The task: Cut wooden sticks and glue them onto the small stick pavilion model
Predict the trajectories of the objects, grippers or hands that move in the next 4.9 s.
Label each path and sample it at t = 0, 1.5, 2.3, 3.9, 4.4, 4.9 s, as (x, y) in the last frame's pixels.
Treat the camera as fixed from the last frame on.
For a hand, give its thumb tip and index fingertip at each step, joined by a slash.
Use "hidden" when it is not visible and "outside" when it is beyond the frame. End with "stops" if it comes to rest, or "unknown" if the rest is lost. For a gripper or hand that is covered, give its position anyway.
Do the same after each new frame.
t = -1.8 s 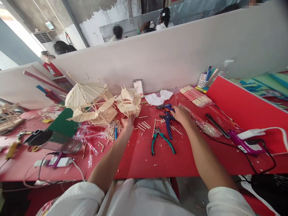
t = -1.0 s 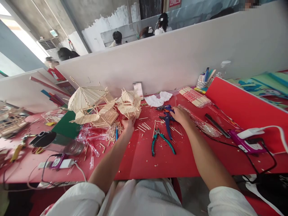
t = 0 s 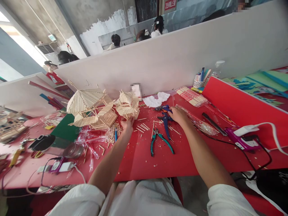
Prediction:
left hand: (132, 116)/(126, 117) (133, 126)/(132, 130) (134, 132)/(136, 133) stops
right hand: (169, 112)/(170, 109) (151, 107)/(150, 104) (152, 107)/(152, 108) (154, 105)/(153, 105) (151, 109)/(150, 111) (151, 109)/(149, 109)

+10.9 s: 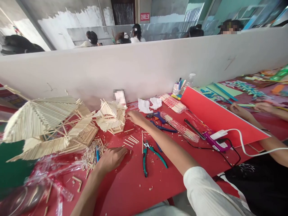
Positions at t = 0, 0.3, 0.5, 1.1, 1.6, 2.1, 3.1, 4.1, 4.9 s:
left hand: (125, 153)/(127, 154) (126, 153)/(126, 154) (126, 153)/(125, 155) (130, 143)/(131, 144) (132, 129)/(138, 126) (135, 126)/(138, 126) (117, 142)/(119, 141) (91, 149)/(96, 145) (117, 143)/(117, 143)
right hand: (126, 118)/(126, 119) (127, 118)/(127, 120) (133, 121)/(131, 123) (133, 123)/(135, 124) (135, 112)/(126, 105) (131, 108)/(125, 99) (141, 119)/(141, 121) (141, 133)/(129, 134) (127, 139)/(131, 137)

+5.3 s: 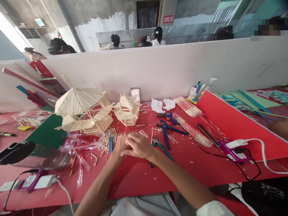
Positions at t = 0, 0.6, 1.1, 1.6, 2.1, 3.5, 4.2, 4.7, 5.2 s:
short wooden stick: (139, 137) (139, 137) (139, 137) (135, 129) (136, 131) (134, 129) stops
left hand: (133, 137)/(133, 139) (127, 133)/(130, 132) (134, 135)/(136, 137) (132, 130)/(132, 130) (137, 132)/(138, 131) (134, 129)/(134, 131) (134, 129)/(136, 131) stops
right hand: (120, 155)/(128, 147) (147, 126)/(146, 127) (143, 132)/(143, 134) (140, 130)/(139, 131) stops

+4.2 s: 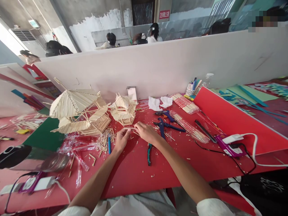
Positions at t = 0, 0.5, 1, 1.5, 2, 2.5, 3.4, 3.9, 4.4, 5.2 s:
blue-handled cutters: (162, 125) (162, 125) (162, 125) (162, 125) (162, 125) (162, 125) (162, 125) (161, 126) (148, 122) (141, 128)
short wooden stick: (130, 128) (130, 129) (130, 128) (126, 127) (125, 124) (126, 123) (126, 124) (128, 124) (125, 131) (121, 129)
left hand: (131, 129)/(133, 130) (130, 129)/(133, 131) (130, 129)/(132, 132) (127, 127)/(129, 130) (128, 122)/(127, 124) (129, 120)/(129, 122) (128, 121)/(128, 124) (127, 123)/(128, 126) (128, 131)/(128, 131) (122, 129)/(123, 127)
right hand: (135, 129)/(135, 130) (134, 130)/(134, 130) (135, 130)/(134, 131) (137, 127)/(136, 129) (139, 127)/(138, 129) (140, 126)/(139, 128) (159, 120)/(163, 120) (160, 130)/(165, 124) (148, 126)/(149, 122) (143, 131)/(142, 126)

